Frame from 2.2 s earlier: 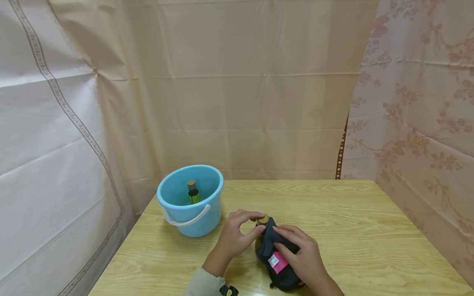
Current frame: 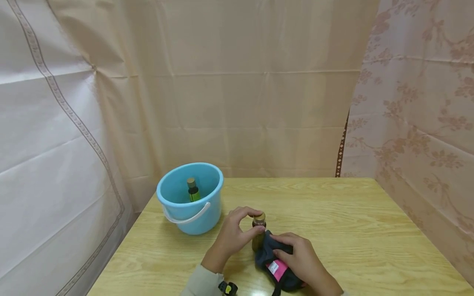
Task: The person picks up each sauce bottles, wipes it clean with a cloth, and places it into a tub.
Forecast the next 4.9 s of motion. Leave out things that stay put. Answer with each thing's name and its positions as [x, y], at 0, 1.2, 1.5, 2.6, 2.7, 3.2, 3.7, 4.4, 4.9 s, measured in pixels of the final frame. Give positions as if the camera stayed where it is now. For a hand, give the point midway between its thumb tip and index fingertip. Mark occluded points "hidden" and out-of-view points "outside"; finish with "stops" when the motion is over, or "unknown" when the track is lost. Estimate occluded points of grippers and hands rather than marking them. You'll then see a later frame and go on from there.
brown sauce bottle with gold cap: [258, 234] [258, 233] [258, 230] [230, 181] [227, 178] [214, 168] [204, 169] [200, 181] [198, 188]
dark cloth with pink label: [279, 264] [280, 264] [280, 264] [280, 259] [282, 258] [294, 256] [310, 252] [322, 243] [326, 243]
left hand: [264, 220] [266, 218] [266, 214] [236, 164] [233, 161] [219, 148] [208, 151] [204, 165] [203, 178]
right hand: [271, 243] [270, 243] [270, 243] [273, 237] [275, 236] [288, 233] [302, 229] [315, 219] [320, 218]

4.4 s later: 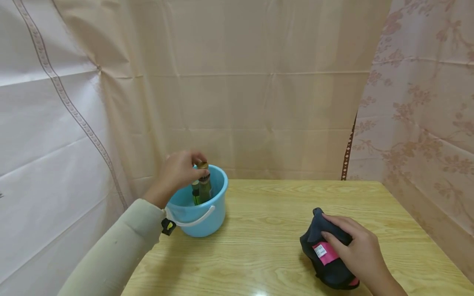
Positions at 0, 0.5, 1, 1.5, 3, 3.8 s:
brown sauce bottle with gold cap: [204, 183] [203, 190] [201, 194] [200, 197] [199, 199] hidden
left hand: [209, 167] [207, 180] [205, 189] [202, 195] [204, 194] [216, 186]

